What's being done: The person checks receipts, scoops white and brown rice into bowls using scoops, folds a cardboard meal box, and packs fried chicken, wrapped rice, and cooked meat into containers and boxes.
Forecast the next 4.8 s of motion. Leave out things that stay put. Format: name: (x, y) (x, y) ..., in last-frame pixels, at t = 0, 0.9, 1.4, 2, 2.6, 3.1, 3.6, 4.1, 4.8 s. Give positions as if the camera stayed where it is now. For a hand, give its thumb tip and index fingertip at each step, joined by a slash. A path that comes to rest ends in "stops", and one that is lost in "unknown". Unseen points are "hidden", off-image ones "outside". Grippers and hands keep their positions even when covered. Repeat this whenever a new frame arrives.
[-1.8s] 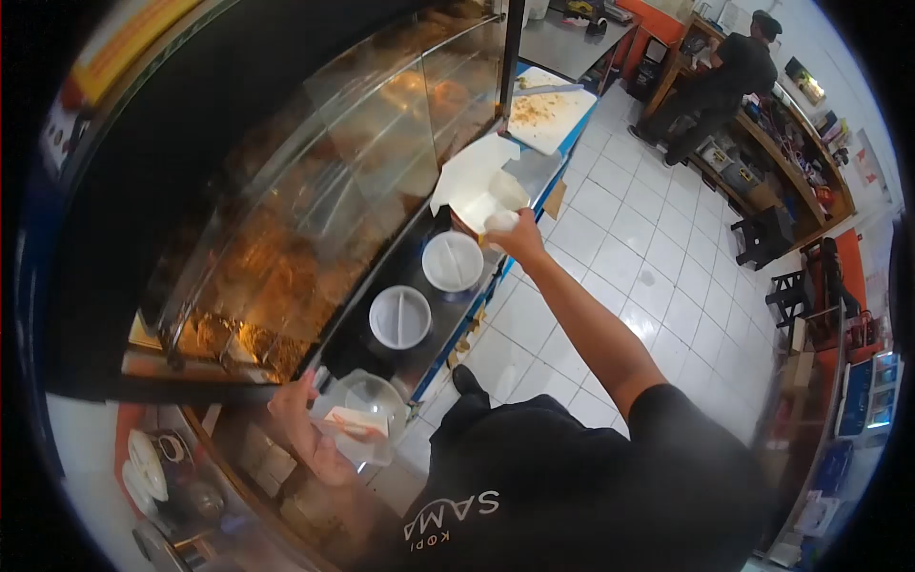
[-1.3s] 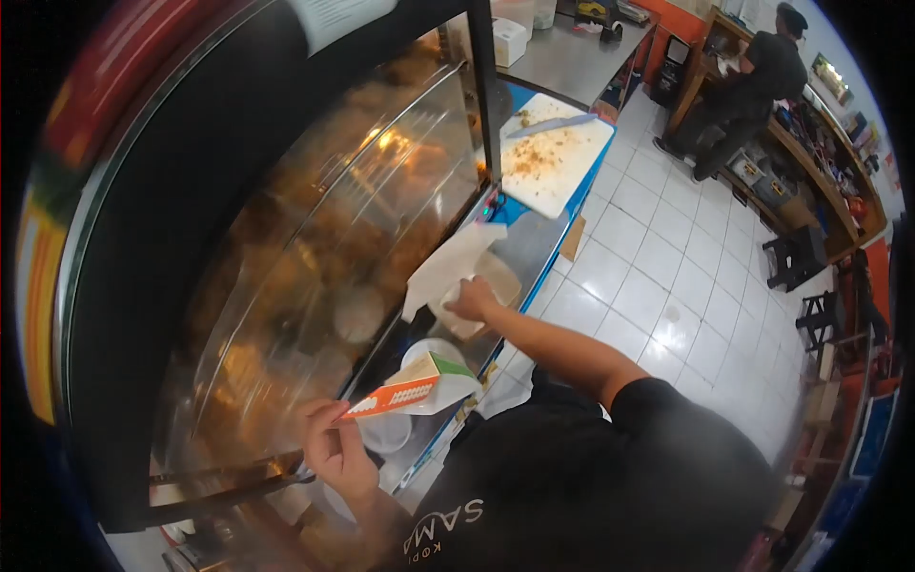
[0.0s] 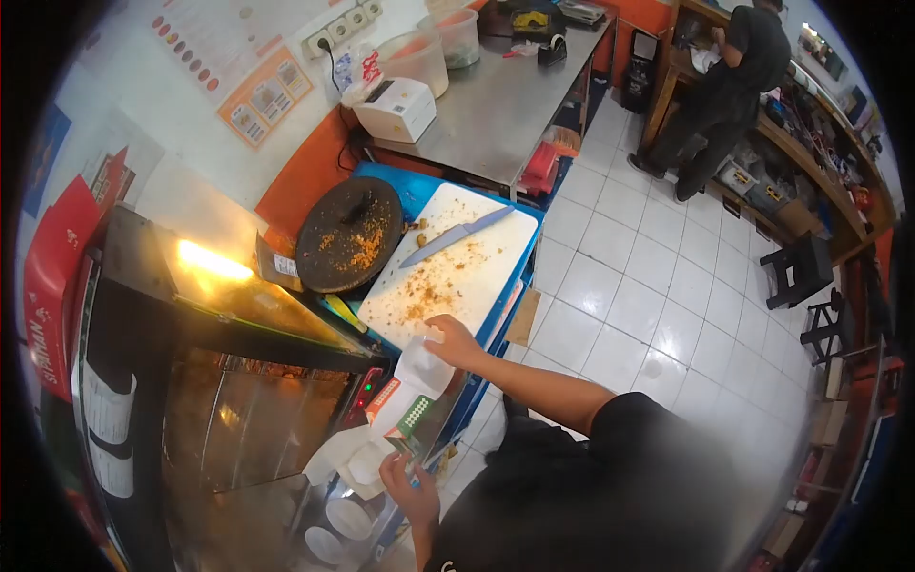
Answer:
left hand: (419, 469)/(409, 455) (481, 281)/(482, 273) (482, 191)/(481, 184) (475, 183)/(470, 176) (481, 101)/(472, 92) (461, 262)/(458, 259) (529, 338)/(533, 348) (593, 424)/(608, 412) (450, 571)/outside
right hand: (429, 343)/(430, 322) (551, 125)/(553, 121) (520, 59)/(527, 54) (523, 32)/(525, 29) (510, 91)/(505, 77) (508, 216)/(504, 203) (585, 358)/(562, 364) (662, 407)/(652, 370) (440, 549)/(422, 534)

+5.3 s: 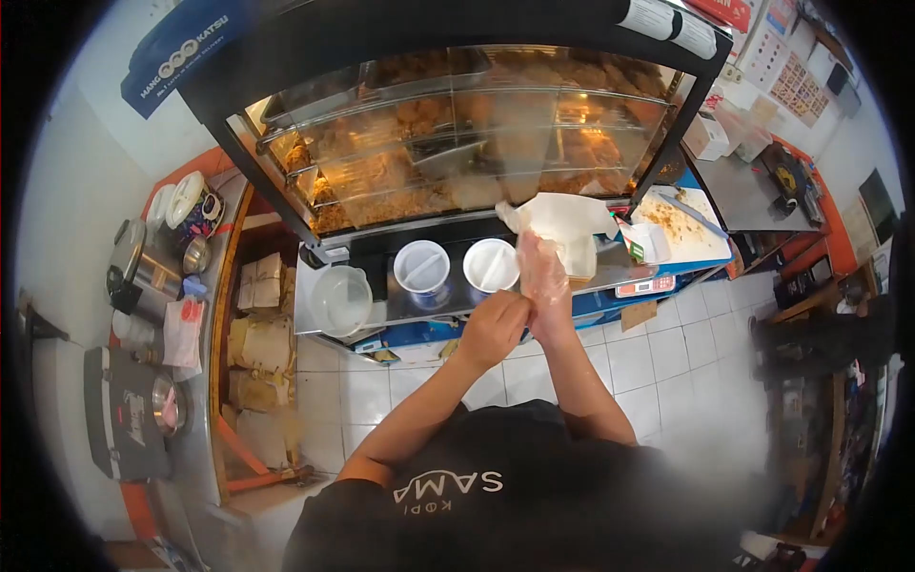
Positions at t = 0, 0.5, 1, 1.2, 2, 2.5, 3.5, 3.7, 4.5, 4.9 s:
sliding glass door: (365, 150) (365, 150) (365, 150) (365, 150) (547, 128) (574, 129) (563, 129) stops
metal tray of fried chicken bites: (429, 69) (429, 69) (429, 69) (429, 69) (429, 69) (429, 69) (409, 81) (402, 91) (464, 294) (515, 322)
left hand: (526, 311)/(527, 303) (499, 326)/(500, 322) (493, 318)/(495, 316) (473, 297)/(472, 292) (469, 189)/(438, 157) (485, 172)/(464, 144) (356, 88)/(349, 98) (332, 113)/(328, 125) (395, 356)/(393, 345) (456, 382)/(456, 366)
right hand: (559, 255)/(527, 233) (516, 243)/(504, 237) (499, 195)/(496, 174) (505, 183)/(501, 167) (593, 326)/(591, 316) (596, 344)/(595, 336) (554, 327)/(550, 322) (541, 294)/(534, 290) (508, 310)/(502, 294) (565, 335)/(570, 337)

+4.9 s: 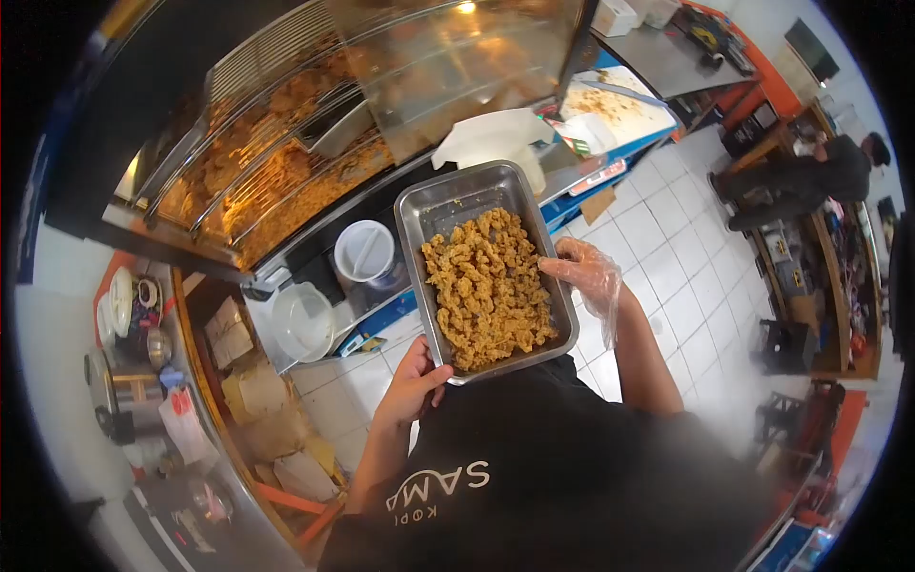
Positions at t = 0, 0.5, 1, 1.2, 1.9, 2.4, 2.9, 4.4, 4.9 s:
metal tray of fried chicken bites: (485, 272) (620, 219) (648, 133) (636, 123) stops
left hand: (452, 367)/(444, 347) (585, 276)/(581, 263) (645, 165)/(637, 160) (637, 162)/(631, 159) (635, 160)/(629, 159) (632, 157)/(626, 157) (633, 150)/(628, 147) (628, 155)/(624, 154) (628, 156)/(623, 155)
right hand: (545, 269)/(549, 267) (658, 236)/(658, 237) (670, 139)/(670, 141) (655, 122)/(658, 119) (620, 118)/(609, 94) (618, 100)/(613, 88) (593, 138)/(577, 122) (619, 95)/(620, 88) (617, 112)/(618, 110)

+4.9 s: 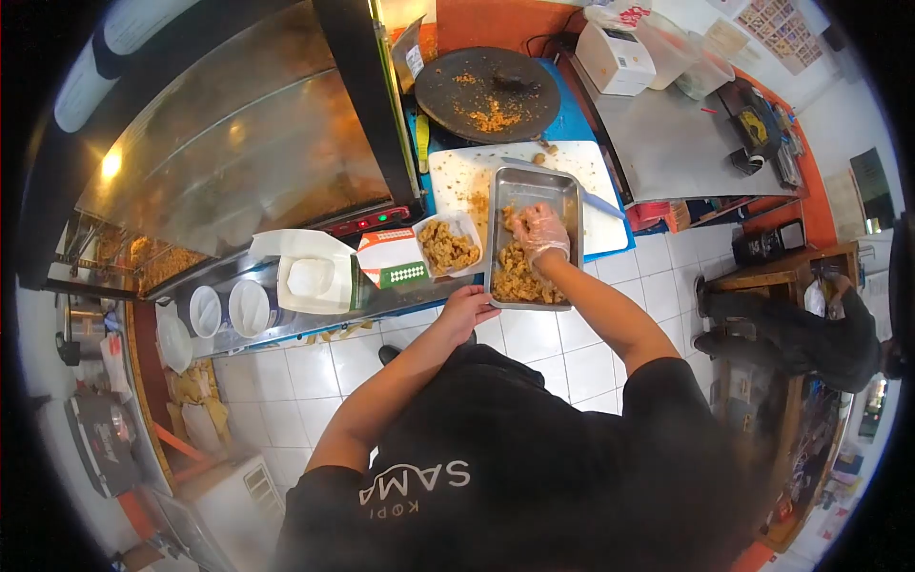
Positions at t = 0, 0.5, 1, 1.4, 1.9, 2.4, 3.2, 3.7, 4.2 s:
metal tray of fried chicken bites: (535, 237) (533, 239) (532, 238) (523, 243) (490, 248) (505, 242) (526, 239) (522, 230) (521, 237)
left hand: (490, 295)/(488, 290) (490, 294)/(489, 289) (489, 294)/(486, 289) (489, 294)/(486, 287) (470, 294)/(477, 283) (483, 278)/(490, 272) (484, 293)/(482, 287) (487, 289)/(489, 284) (492, 291)/(491, 281)
right hand: (516, 223)/(525, 216) (505, 243)/(510, 222) (510, 228)/(517, 215) (461, 208)/(461, 201) (295, 286)/(301, 273) (307, 275)/(304, 266) (512, 260)/(508, 247) (405, 264)/(398, 252) (378, 253)/(368, 237)

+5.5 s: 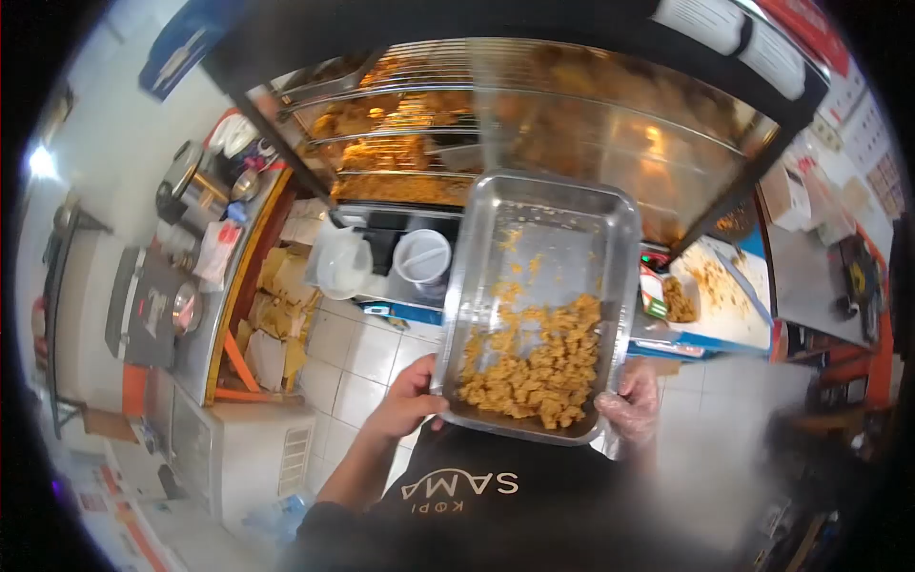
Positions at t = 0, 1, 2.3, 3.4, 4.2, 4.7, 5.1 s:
metal tray of fried chicken bites: (536, 307) (396, 82) (408, 67) (408, 67) (408, 67) hidden hidden
small steel pan of cooked meat: (457, 153) (457, 153) (445, 153) (340, 244) (329, 259) (327, 254) (321, 253)
small metal ladle: hidden hidden hidden (335, 250) (314, 263) (315, 258) (310, 269)
left hand: (449, 399)/(452, 375) (313, 100)/(311, 102) (412, 150)/(407, 142) (306, 271)/(310, 266) (297, 285)/(301, 278) (295, 284)/(299, 278) (290, 276)/(294, 273)
right hand: (593, 399)/(627, 387) (468, 316)/(483, 282) (525, 283)/(523, 274) (344, 249)/(354, 246) (315, 266)/(322, 268) (314, 271)/(318, 270) (318, 250)/(324, 257)

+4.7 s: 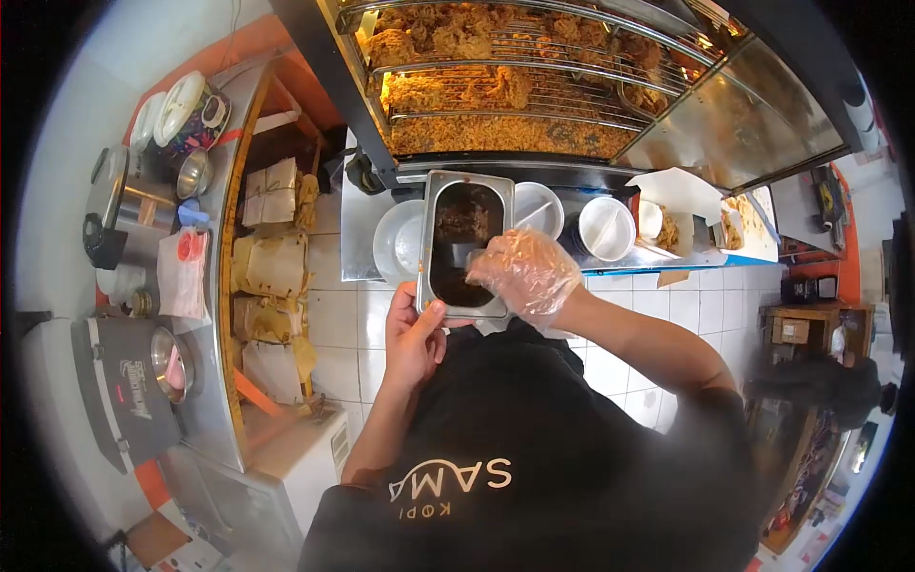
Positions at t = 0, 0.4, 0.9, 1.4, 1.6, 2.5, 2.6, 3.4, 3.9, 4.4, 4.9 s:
small steel pan of cooked meat: (466, 243) (461, 243) (467, 245) (460, 241) (457, 237) (448, 243) (447, 244) (451, 244) (468, 241) stops
small metal ladle: (466, 256) (460, 274) (465, 274) (472, 245) (480, 230) (548, 199) (544, 197) (554, 187) (538, 201) (477, 230) (468, 218)
left hand: (437, 304)/(435, 291) (430, 295)/(427, 287) (437, 300)/(435, 285) (432, 293)/(429, 286) (430, 289)/(427, 284) (425, 289)/(422, 285) (425, 291)/(422, 287) (430, 289)/(427, 283) (442, 287)/(437, 281) stops
right hand: (486, 279)/(485, 274) (490, 245)/(485, 251) (499, 249)/(492, 258) (527, 222)/(516, 226) (545, 207)/(536, 212) (584, 193)/(578, 194) (575, 188)/(572, 189) (581, 184)/(576, 186) (584, 203)/(568, 204) (498, 271)/(487, 261) (494, 259)/(484, 249)

